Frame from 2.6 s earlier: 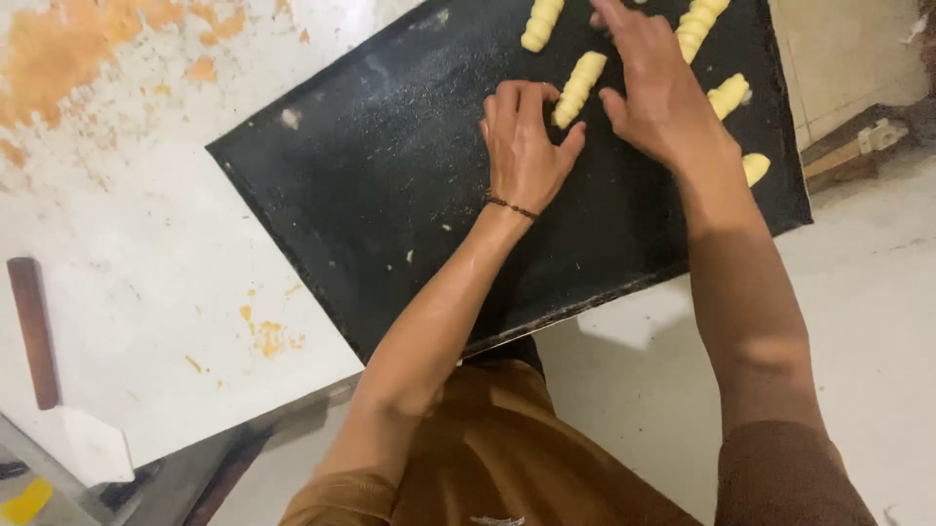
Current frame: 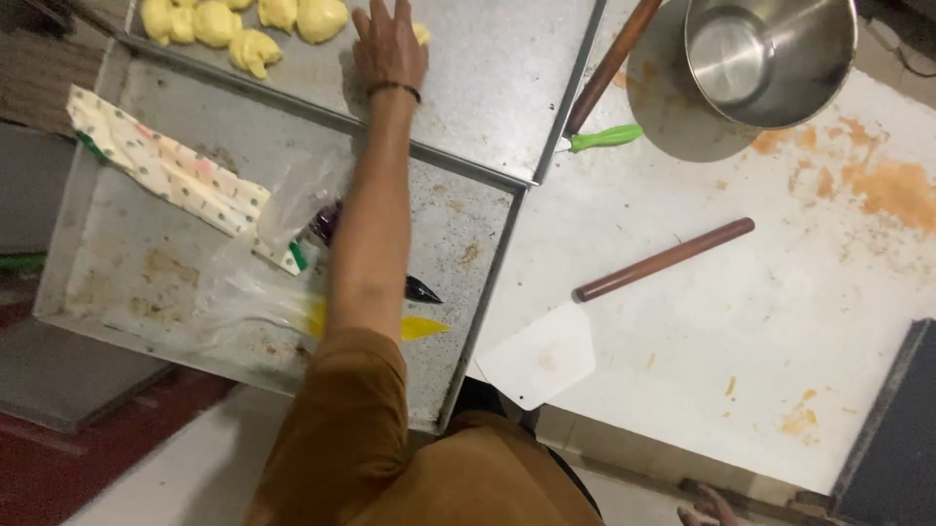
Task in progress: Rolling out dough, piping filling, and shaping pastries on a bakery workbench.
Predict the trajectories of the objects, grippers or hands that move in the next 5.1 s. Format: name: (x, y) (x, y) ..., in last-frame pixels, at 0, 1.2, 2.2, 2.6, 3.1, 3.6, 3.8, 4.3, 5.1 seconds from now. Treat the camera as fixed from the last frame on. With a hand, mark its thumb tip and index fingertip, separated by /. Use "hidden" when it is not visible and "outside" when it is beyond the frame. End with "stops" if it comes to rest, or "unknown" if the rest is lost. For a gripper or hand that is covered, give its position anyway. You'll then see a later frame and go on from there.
pale yellow dough piece: (418, 34) (715, 475) hidden hidden (648, 383) (679, 362) (696, 350) (747, 376) (730, 360)
pale yellow dough piece: hidden (778, 430) (748, 406) (739, 380) (703, 389) (728, 368) stops
left hand: (421, 41)/outside (721, 495)/(749, 438) (671, 373)/(667, 360) (679, 348)/(669, 333) (650, 387)/(651, 374) (662, 367)/(687, 358) (686, 364)/(706, 338) (732, 393)/(772, 353) (627, 289)/(627, 269)
right hand: (681, 509)/(697, 488) (807, 451)/(805, 436) (738, 418)/(752, 421) (734, 397)/(746, 393) (712, 404)/(719, 395) (739, 390)/(759, 377) (735, 385)/(760, 379) (748, 401)/(800, 378) (652, 383)/(683, 339)

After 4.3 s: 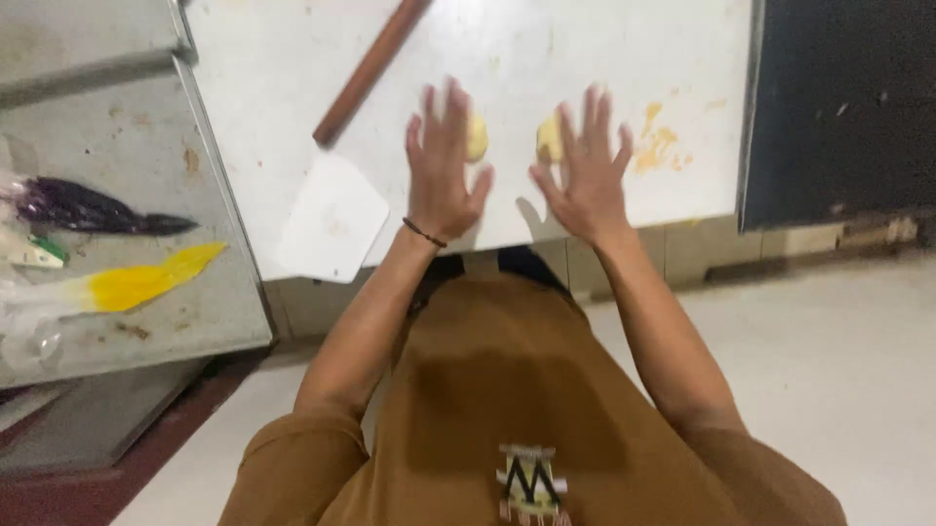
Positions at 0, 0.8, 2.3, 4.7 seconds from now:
wooden rolling pin: (374, 66) (390, 49) (528, 86) (526, 88)
pale yellow dough piece: (474, 137) (471, 132) (484, 73) (484, 73)
left hand: (491, 166)/(460, 95) (369, 116)/(357, 94) (472, 80)/(451, 74) (478, 73)/(465, 44)
right hand: (533, 164)/(562, 106) (426, 201)/(446, 136) (592, 91)/(604, 110) unknown

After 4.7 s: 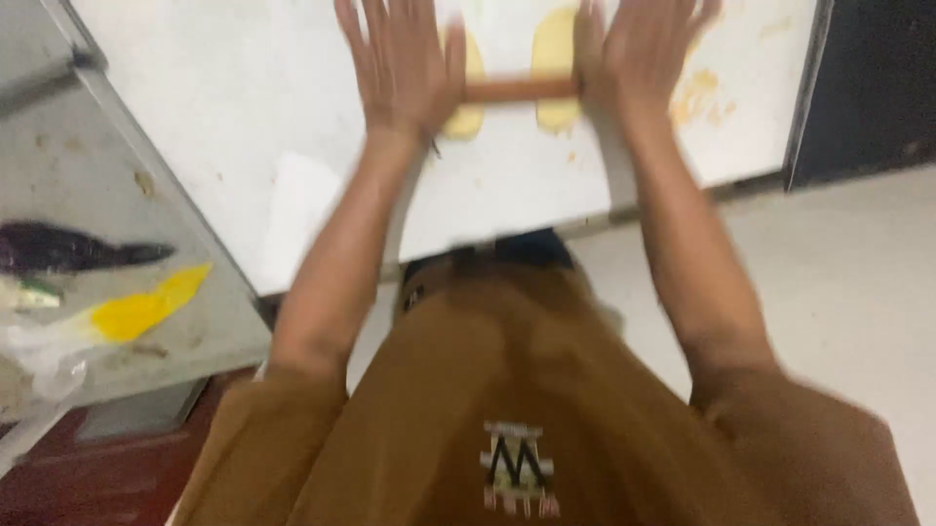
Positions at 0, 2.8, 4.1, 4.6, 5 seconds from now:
wooden rolling pin: (521, 89) (520, 79) (361, 124) stops
pale yellow dough piece: (557, 69) (557, 69) (566, 125) (610, 143) (599, 105)

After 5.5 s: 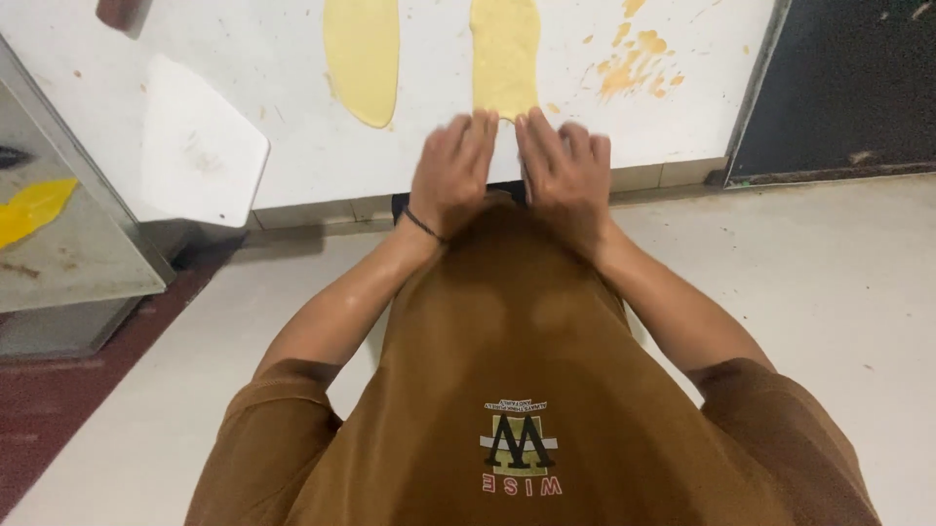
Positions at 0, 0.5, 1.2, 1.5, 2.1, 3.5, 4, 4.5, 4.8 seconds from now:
pale yellow dough piece: (363, 47) (363, 47) (355, 37) (356, 22) (343, 101) (405, 72) stops
left hand: (494, 142)/(499, 121) (507, 173)/(520, 133) unknown
right hand: (520, 138)/(517, 131) (507, 188)/(505, 145) (400, 2)/outside outside (376, 85)/(366, 71) (424, 184)/(437, 144) (428, 201)/(428, 161) (448, 203)/(449, 149) (451, 205)/(455, 156)

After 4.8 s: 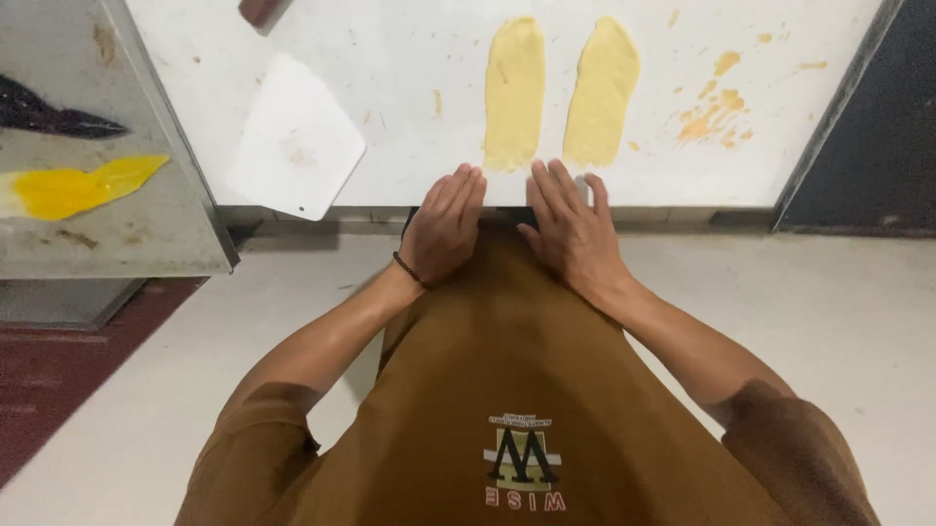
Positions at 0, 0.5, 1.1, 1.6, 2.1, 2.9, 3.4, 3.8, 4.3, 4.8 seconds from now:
piping bag of yellow filling: (41, 194) (41, 194) (70, 180) (54, 263) (517, 429) (694, 159) (697, 151) (699, 149) (689, 154) (563, 158)
left hand: (471, 214)/(483, 181) (443, 229)/(450, 207) outside/(9, 204) (101, 199)/(96, 179) (538, 361)/(564, 369) (818, 273)/(759, 300) (822, 264)/(771, 292) (826, 263)/(777, 291) (819, 276)/(776, 294) (665, 272)/(641, 295)
right hand: (519, 227)/(530, 183) (527, 198)/(528, 195) (325, 251)/(299, 218) (188, 304)/(132, 229) (441, 235)/(462, 203) (678, 70)/(652, 107) (676, 48)/(655, 97) (680, 51)/(662, 87) (676, 53)/(668, 96) (592, 65)/(547, 94)

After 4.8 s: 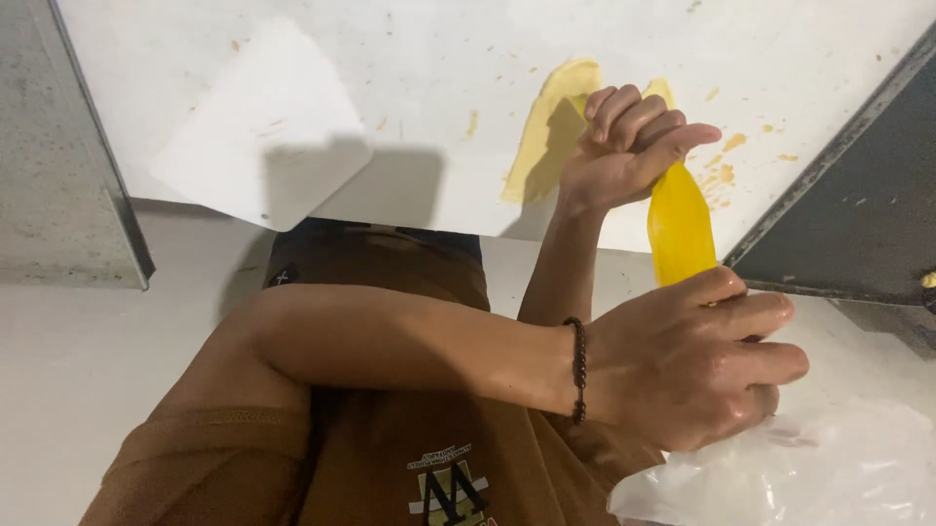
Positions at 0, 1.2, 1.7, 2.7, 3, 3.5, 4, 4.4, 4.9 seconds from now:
pale yellow dough piece: (658, 96) (658, 96) (658, 96) (658, 96) (658, 96) (598, 113) (608, 134) (621, 145) (617, 154)
piping bag of yellow filling: (683, 245) (673, 253) outside outside stops
left hand: (786, 382)/(740, 388) (749, 412)/(709, 410) unknown
right hand: (700, 144)/(630, 151) (698, 137)/(649, 139) (210, 113)/(240, 121) (675, 170)/(682, 153) (688, 111)/(676, 119) (668, 86)/(662, 86) (680, 107)/(674, 96) (713, 121)/(694, 138) (690, 153)/(700, 142)

